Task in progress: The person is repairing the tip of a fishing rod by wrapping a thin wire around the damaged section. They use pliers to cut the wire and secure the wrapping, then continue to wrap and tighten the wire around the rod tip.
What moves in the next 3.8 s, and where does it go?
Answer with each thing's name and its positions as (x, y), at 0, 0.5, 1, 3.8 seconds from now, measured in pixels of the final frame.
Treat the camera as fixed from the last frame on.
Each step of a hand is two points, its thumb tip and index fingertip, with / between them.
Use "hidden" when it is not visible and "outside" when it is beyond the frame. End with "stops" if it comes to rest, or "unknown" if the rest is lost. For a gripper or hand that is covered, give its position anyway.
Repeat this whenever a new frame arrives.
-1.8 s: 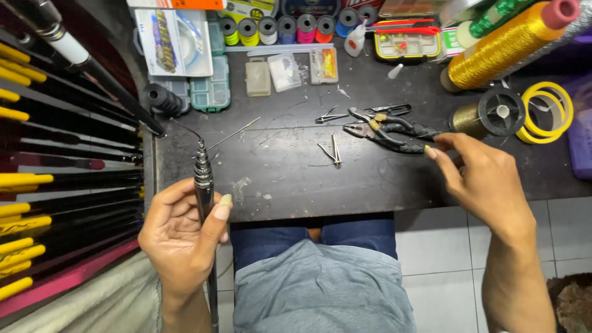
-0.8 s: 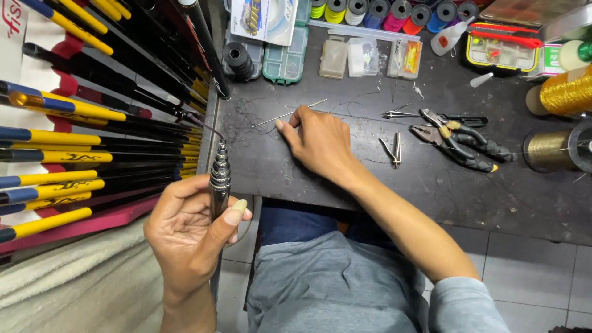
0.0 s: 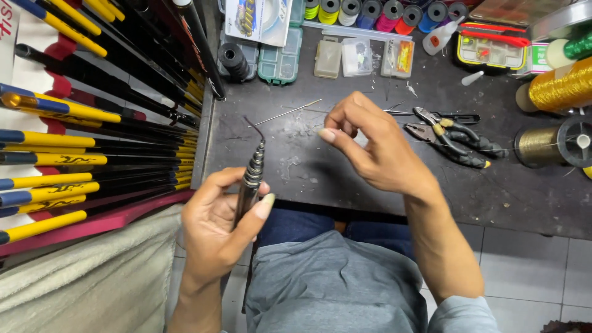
black telescopic fishing rod: (247, 199) (286, 197) (272, 191) (229, 174)
thin black wrapping thread: (313, 137) (332, 183) (348, 192) hidden
left hand: (268, 204)/(255, 176) (322, 193)/(315, 152) (315, 192)/(306, 163) (266, 170)/(269, 150)
right hand: (325, 131)/(332, 135) (344, 177)/(349, 179) (393, 174)/(399, 157) (547, 308)/(562, 313)

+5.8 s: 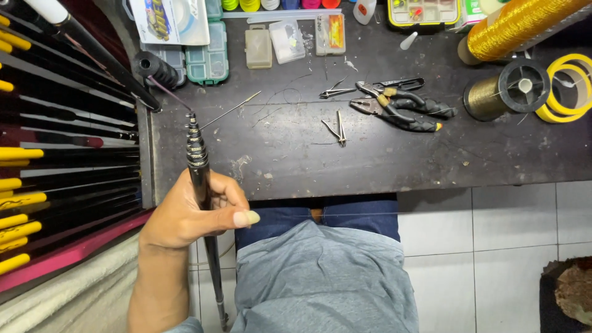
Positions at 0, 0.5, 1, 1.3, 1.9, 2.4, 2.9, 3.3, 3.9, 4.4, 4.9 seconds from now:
black telescopic fishing rod: (202, 190) (209, 178) (227, 170) (234, 171) (232, 175) (219, 173) (223, 175) (247, 182) (246, 183) (251, 183) (241, 180)
thin black wrapping thread: (324, 220) (374, 214) (394, 198) (351, 183) (329, 170) (351, 166) (350, 177) (343, 178) (328, 180) (325, 176) (321, 172)
left hand: (254, 217)/(251, 218) (253, 195)/(250, 205) (274, 171)/(263, 189) (283, 170)/(265, 188) (280, 187)/(264, 201) (267, 180)/(256, 196) (271, 179)/(259, 196) (298, 186)/(286, 211) (289, 183)/(283, 196) (295, 182)/(289, 197) (286, 176)/(266, 200)

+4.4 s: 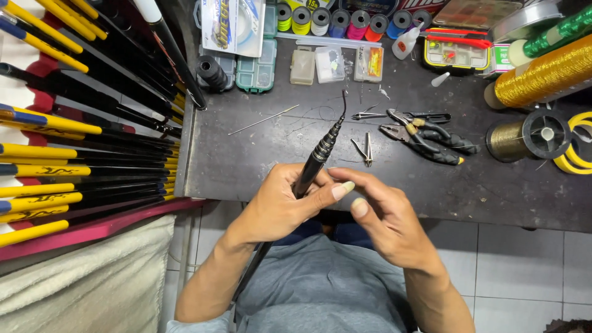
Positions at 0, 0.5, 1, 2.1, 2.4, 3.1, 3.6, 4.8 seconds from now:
thin black wrapping thread: (369, 187) (368, 183) hidden (381, 159) (376, 150) (327, 168) (385, 137) (335, 177)
left hand: (345, 188)/(336, 200) (339, 181)/(315, 201) (340, 183)/(323, 198) (330, 173)/(304, 194) (318, 177)/(315, 165) (318, 177)/(306, 152) (331, 185)/(308, 158) (318, 184)/(311, 153)
right hand: (355, 197)/(333, 169) (401, 185)/(399, 187) (352, 198)/(334, 168) (438, 138)/(436, 143) (440, 120)/(440, 130) (333, 175)/(339, 167) (453, 103)/(445, 116) (347, 178)/(351, 182)

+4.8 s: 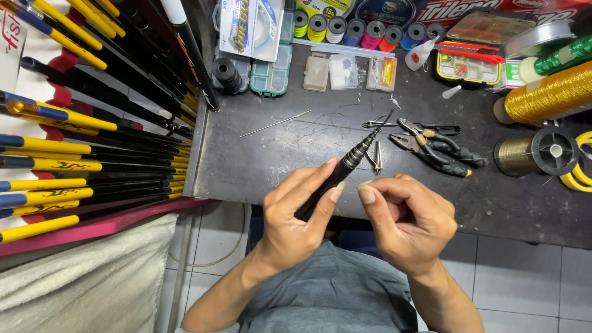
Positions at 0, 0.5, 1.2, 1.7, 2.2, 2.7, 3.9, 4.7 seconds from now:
black telescopic fishing rod: (322, 192) (326, 195) (326, 193) (326, 199) (331, 197) (331, 183) (363, 162) (374, 161)
thin black wrapping thread: (353, 185) hidden hidden hidden hidden hidden hidden (395, 160)
left hand: (336, 191)/(331, 160) (333, 169)/(343, 192) (334, 167)/(345, 176) (336, 168)/(346, 187) (343, 164)/(354, 185) (349, 181)/(337, 154) (357, 156)/(357, 142) (366, 158)/(365, 149)
right hand: (365, 187)/(369, 191) (366, 214)/(386, 175) (390, 211)/(405, 161) (361, 196)/(355, 161) (356, 184)/(356, 168) (357, 172)/(359, 158) (416, 174)/(429, 144) (415, 167)/(411, 162)

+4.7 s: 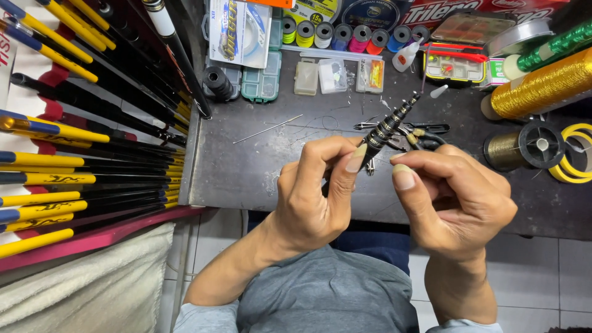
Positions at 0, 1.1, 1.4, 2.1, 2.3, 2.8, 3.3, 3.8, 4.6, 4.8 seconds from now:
black telescopic fishing rod: (361, 161) (371, 161) (369, 163) (371, 163) (371, 164) (372, 163) (374, 168) (375, 184) (352, 179) (351, 175)
thin black wrapping thread: (381, 159) (390, 161) (389, 160) (389, 163) (388, 164) (388, 166) (390, 167) (392, 166) stops
left hand: (352, 159)/(352, 150) (367, 161)/(363, 153) (364, 159)/(363, 150) (364, 158)/(364, 149) (364, 158)/(364, 149) (367, 159)/(364, 149) (364, 164)/(363, 155) (371, 170)/(368, 165) (359, 168)/(371, 160) (361, 172)/(362, 154)
right hand: (401, 165)/(398, 160) (409, 166)/(409, 166) (409, 167)/(409, 167) (408, 168)/(406, 171) (407, 169)/(405, 171) (409, 173)/(405, 172) (401, 171)/(402, 168) (395, 179)/(391, 176) (398, 169)/(397, 158) (425, 177)/(424, 179)

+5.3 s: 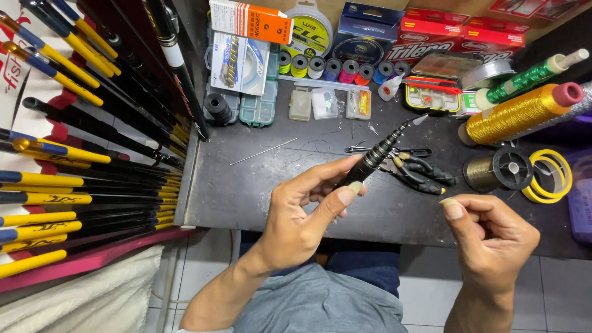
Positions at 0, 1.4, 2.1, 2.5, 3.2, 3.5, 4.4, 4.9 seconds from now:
black telescopic fishing rod: (350, 181) (355, 187) (362, 187) (353, 189) (350, 180) (349, 184) (343, 179) (342, 180)
left hand: (354, 194)/(358, 161) (374, 196)/(371, 166) (368, 198)/(380, 168) (372, 199)/(357, 166) (356, 187)/(360, 157) (362, 194)/(353, 178) (351, 189)/(352, 171) (349, 192)/(353, 165)
right hand: (451, 202)/(450, 205) (456, 207)/(453, 209) (458, 204)/(456, 205) stops

